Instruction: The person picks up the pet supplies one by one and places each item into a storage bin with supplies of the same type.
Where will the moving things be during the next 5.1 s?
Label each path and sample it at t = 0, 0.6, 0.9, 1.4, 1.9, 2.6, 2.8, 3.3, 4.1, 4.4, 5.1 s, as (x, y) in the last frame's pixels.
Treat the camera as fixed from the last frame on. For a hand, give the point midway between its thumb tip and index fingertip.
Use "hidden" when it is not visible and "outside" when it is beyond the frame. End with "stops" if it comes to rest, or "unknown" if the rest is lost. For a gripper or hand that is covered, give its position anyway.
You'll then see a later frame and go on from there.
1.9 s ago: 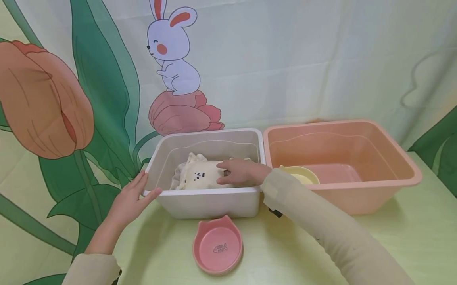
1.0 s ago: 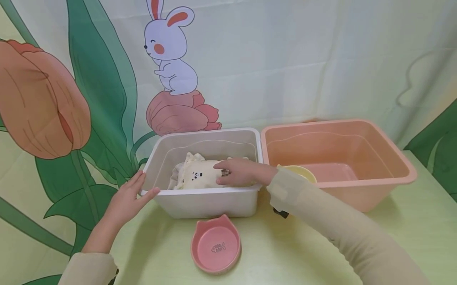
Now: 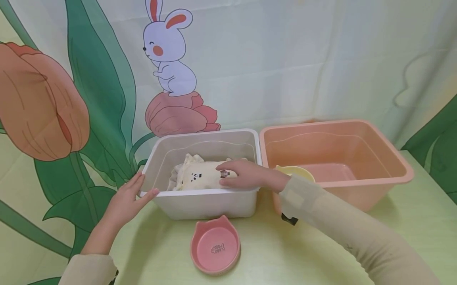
right hand: (215, 172) (217, 173) (218, 174) (219, 176) (219, 180) (219, 191) (220, 193) (220, 199) (221, 209) (221, 213) (224, 217)

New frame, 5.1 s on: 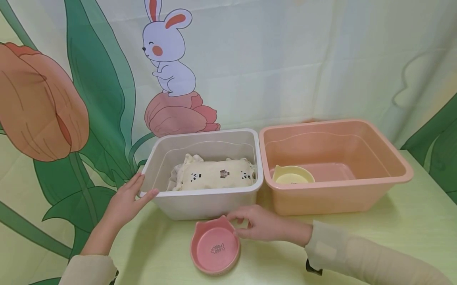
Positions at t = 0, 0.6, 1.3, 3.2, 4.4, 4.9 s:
right hand: (224, 217) (225, 221) (225, 224) (226, 229) (226, 225) (226, 225)

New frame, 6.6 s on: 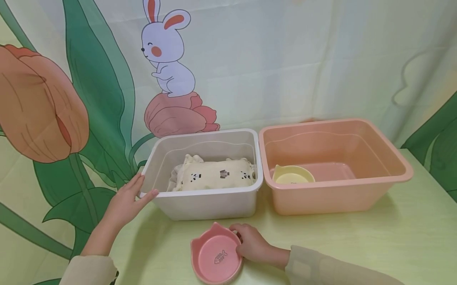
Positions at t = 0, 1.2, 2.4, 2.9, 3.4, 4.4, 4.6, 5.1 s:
pink cat-ear pet bowl: (216, 254) (219, 258) (220, 259) (222, 259) (226, 258) (231, 256) stops
right hand: (228, 229) (228, 230) (229, 230) (230, 230) (233, 228) (237, 225) stops

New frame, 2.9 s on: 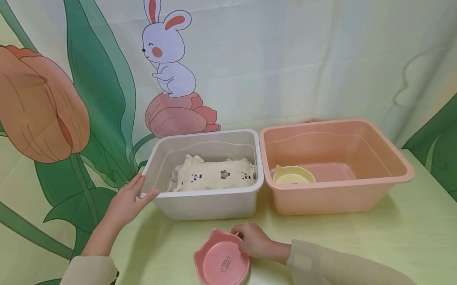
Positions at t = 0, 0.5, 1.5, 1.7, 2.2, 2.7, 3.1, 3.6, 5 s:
pink cat-ear pet bowl: (222, 260) (226, 258) (232, 256) (232, 256) (234, 255) (236, 254) (237, 253) (239, 249) (244, 245)
right hand: (231, 230) (233, 228) (237, 225) (238, 224) (240, 223) (241, 222) (241, 221) (244, 217) (246, 212)

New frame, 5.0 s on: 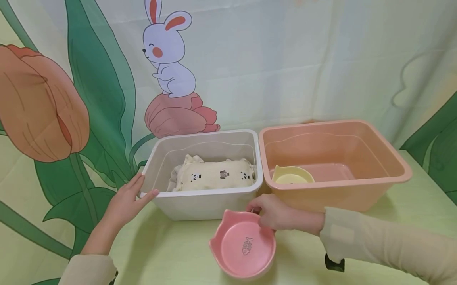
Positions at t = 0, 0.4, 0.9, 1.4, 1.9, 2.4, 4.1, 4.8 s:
pink cat-ear pet bowl: (243, 245) (246, 244) (249, 240) (251, 237) (253, 231) (256, 229) (265, 219) (270, 214)
right hand: (246, 211) (248, 210) (250, 206) (250, 204) (252, 198) (256, 196) (265, 187) (267, 183)

